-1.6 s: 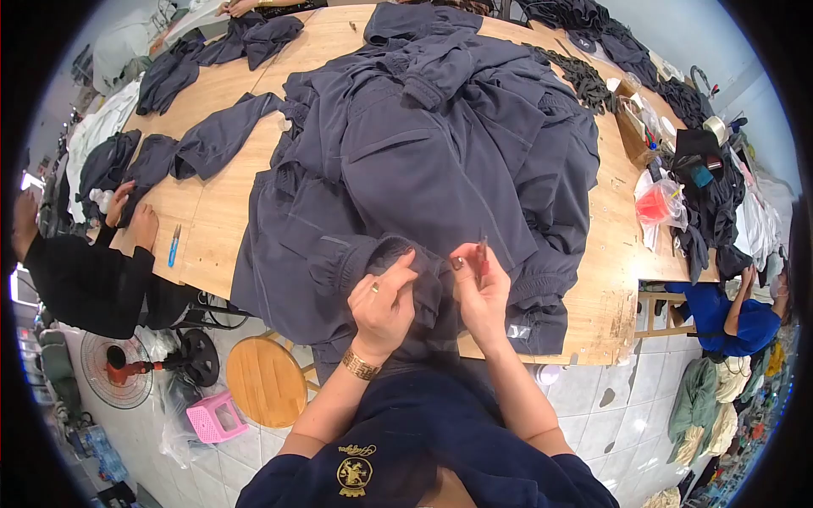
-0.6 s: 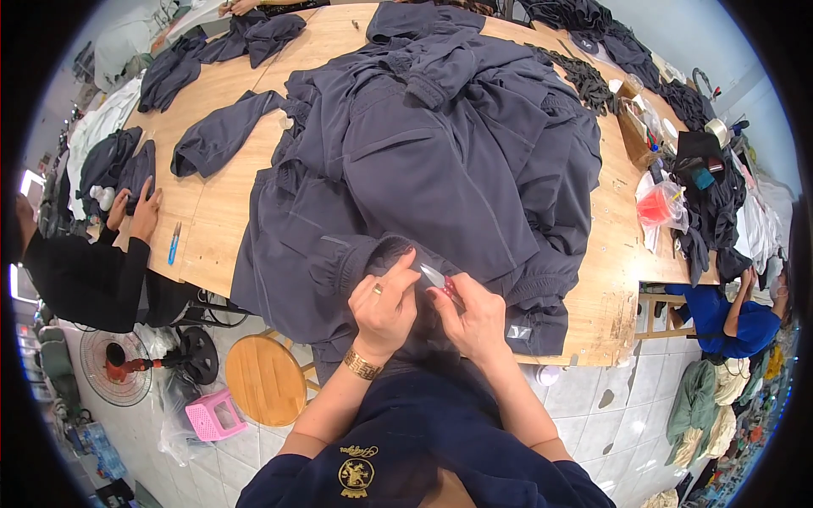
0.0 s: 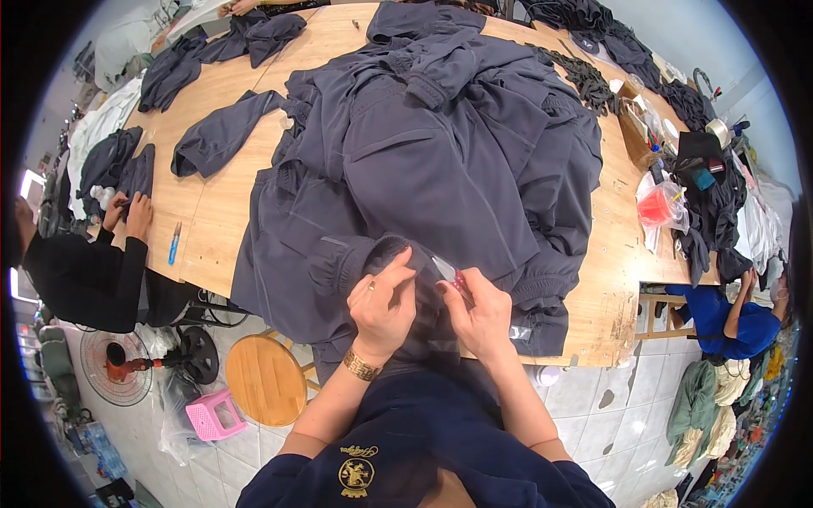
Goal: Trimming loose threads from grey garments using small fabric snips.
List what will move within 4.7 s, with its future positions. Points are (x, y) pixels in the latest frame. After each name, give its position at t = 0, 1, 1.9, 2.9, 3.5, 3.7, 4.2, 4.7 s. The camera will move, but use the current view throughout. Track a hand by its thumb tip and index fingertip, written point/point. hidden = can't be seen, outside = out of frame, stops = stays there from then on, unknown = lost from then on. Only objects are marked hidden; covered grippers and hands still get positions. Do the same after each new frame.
red-handled thread snips: (452, 277) (460, 260) (441, 277) (440, 277) (460, 250) (449, 251) (451, 256) (457, 256)
left hand: (405, 276)/(406, 273) (421, 281)/(409, 266) (412, 274)/(404, 262) (409, 274)/(406, 266) (409, 267)/(395, 248) (396, 262)/(393, 246) (402, 264)/(400, 248) (406, 268)/(401, 250)
right hand: (441, 286)/(459, 288) (434, 270)/(435, 278) (428, 288)/(449, 283) (430, 286)/(449, 283) (458, 251)/(442, 260) (433, 254)/(429, 252) (441, 264)/(444, 250) (439, 259)/(437, 254)

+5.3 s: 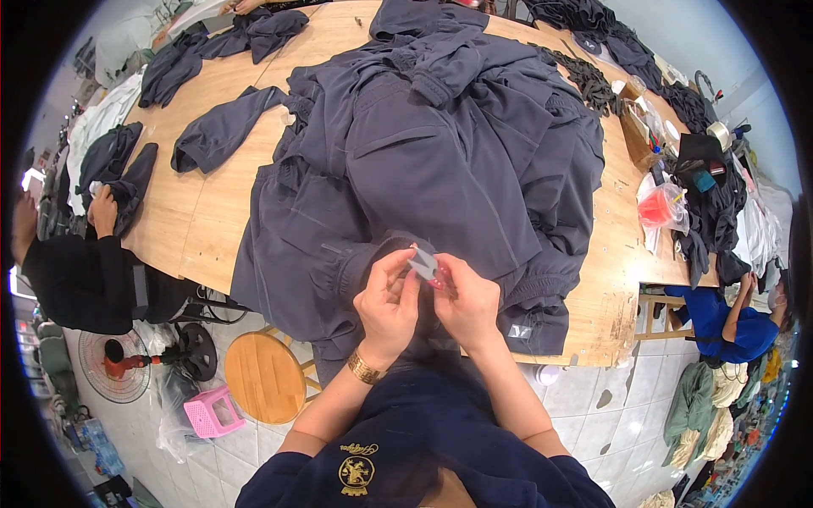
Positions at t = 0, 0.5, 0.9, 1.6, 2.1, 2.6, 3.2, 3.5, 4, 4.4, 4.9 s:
red-handled thread snips: (432, 273) (481, 253) (442, 264) (444, 275) (444, 274) (443, 276) (450, 275) (448, 274) (442, 279) stops
left hand: (414, 271)/(408, 252) (426, 280)/(413, 242) (424, 280)/(413, 246) (415, 271)/(400, 250) (417, 271)/(401, 253) (416, 270)/(400, 251) (418, 272)/(401, 252) (419, 274)/(399, 252) (419, 277)/(393, 248) stops
right hand: (438, 277)/(442, 257) (464, 256)/(461, 260) (441, 268)/(448, 255) (434, 283)/(450, 282) (433, 284)/(453, 283) (432, 287)/(452, 286) (434, 286)/(453, 285) (436, 284)/(454, 285) (432, 287)/(451, 286) stops

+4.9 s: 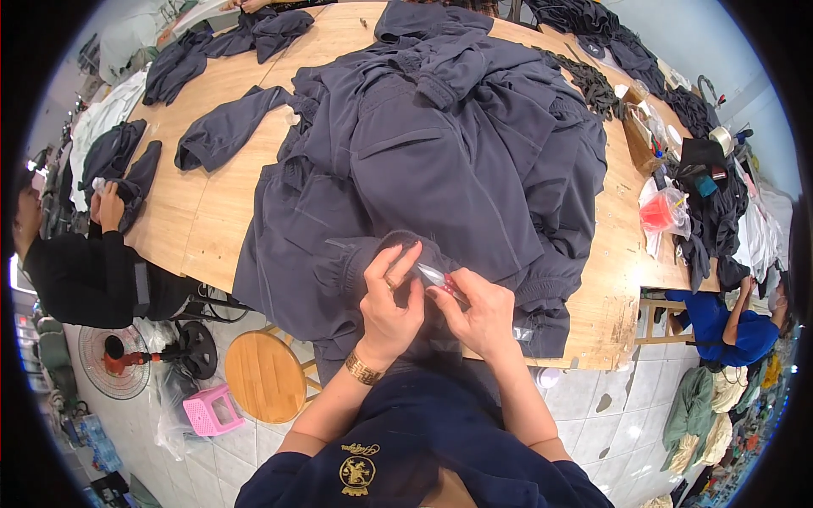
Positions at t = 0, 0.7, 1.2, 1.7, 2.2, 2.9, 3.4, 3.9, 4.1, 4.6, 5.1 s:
red-handled thread snips: (441, 281) (455, 265) (454, 252) (432, 301) (463, 275) (471, 262) (467, 259) (482, 254) (466, 255) (466, 264) (459, 273)
grey trousers with elastic cuffs: (398, 276) (396, 274) (399, 273) (385, 261) (386, 262) (388, 267) (388, 266) (389, 261) stops
left hand: (413, 278)/(394, 249) (413, 276)/(389, 243) (421, 284)/(395, 250) (387, 253)/(410, 253) (408, 259)/(423, 262) (420, 270)/(429, 258) (424, 275)/(421, 258) (411, 266)/(414, 253) (417, 272)/(420, 257) (411, 262)/(418, 252) (402, 258)/(416, 251)
right hand: (433, 290)/(454, 290) (446, 275)/(461, 278) (431, 264)/(438, 253) (436, 285)/(432, 273) (446, 271)/(445, 262) (450, 262)/(451, 263) (446, 264)/(445, 264) (453, 258)/(449, 267) (441, 258)/(442, 269) (450, 270)/(454, 278) (443, 283)/(466, 283)

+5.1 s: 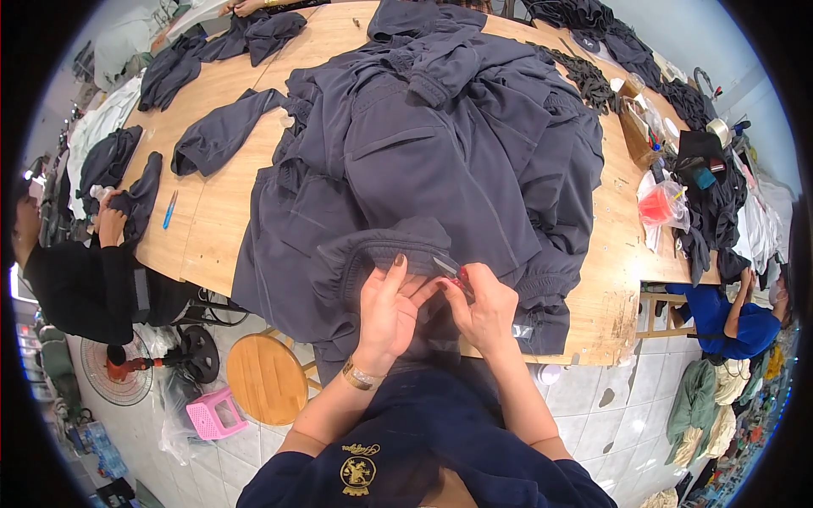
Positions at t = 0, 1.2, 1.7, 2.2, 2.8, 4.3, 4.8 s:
left hand: (398, 258)/(412, 251) (397, 264)/(406, 253) (398, 263)/(405, 253) (403, 264)/(406, 253) (401, 263)/(407, 252) (402, 265)/(404, 254) (415, 271)/(419, 257)
right hand: (440, 282)/(464, 282) (439, 283)/(458, 284) (437, 290)/(459, 286) (438, 290)/(461, 286) (438, 294)/(461, 288) (449, 277)/(465, 277) (449, 274)/(449, 268)

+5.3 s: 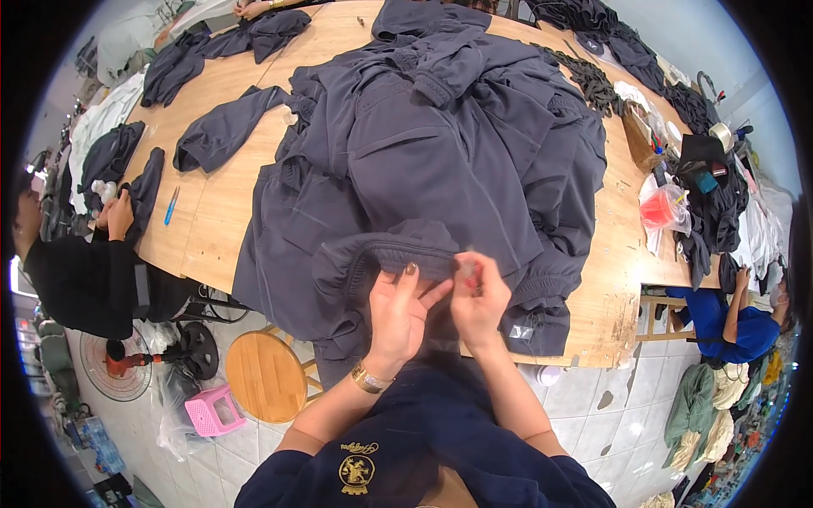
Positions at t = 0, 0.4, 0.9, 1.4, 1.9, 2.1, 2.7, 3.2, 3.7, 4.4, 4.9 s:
red-handled thread snips: (469, 273) (445, 275) (489, 267) (457, 270) (456, 275) (456, 273) (455, 276) (460, 268) (475, 260) (489, 266) (457, 277)
right hand: (458, 266)/(463, 256) (445, 265)/(443, 249) (461, 261)/(468, 256) (441, 276)/(462, 262) (448, 283)/(465, 269) (444, 281)/(464, 269) (444, 281)/(463, 268) (448, 278)/(465, 265) (453, 270)/(473, 259) (464, 265)/(466, 260) (444, 284)/(463, 279)

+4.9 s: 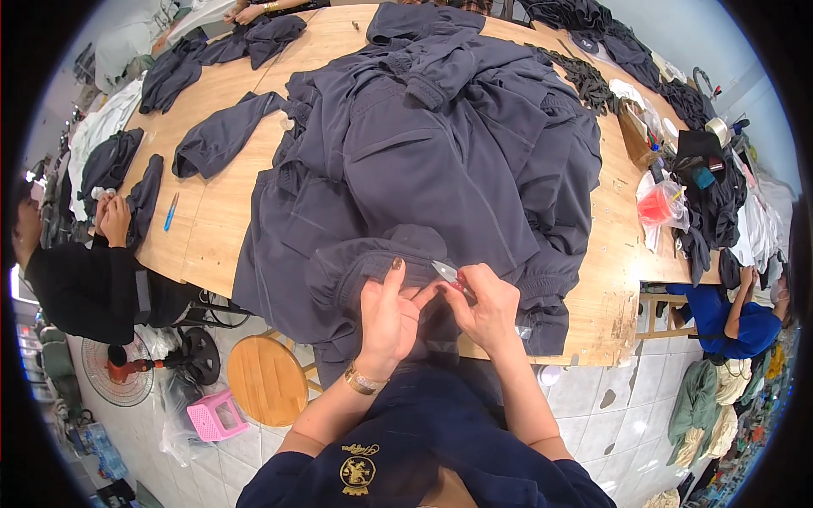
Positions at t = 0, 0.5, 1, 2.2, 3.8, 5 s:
red-handled thread snips: (455, 278) (452, 278) (458, 273) (500, 249) (447, 284) (453, 268)
left hand: (395, 263)/(413, 254) (395, 264)/(413, 255) (398, 261)/(414, 257) (394, 259)/(407, 250) (403, 265)/(406, 255) (418, 271)/(417, 268)
right hand: (442, 285)/(461, 280) (440, 285)/(461, 278) (442, 282)/(461, 275) (481, 240)/(480, 252) (438, 293)/(459, 288) (438, 274)/(439, 270)

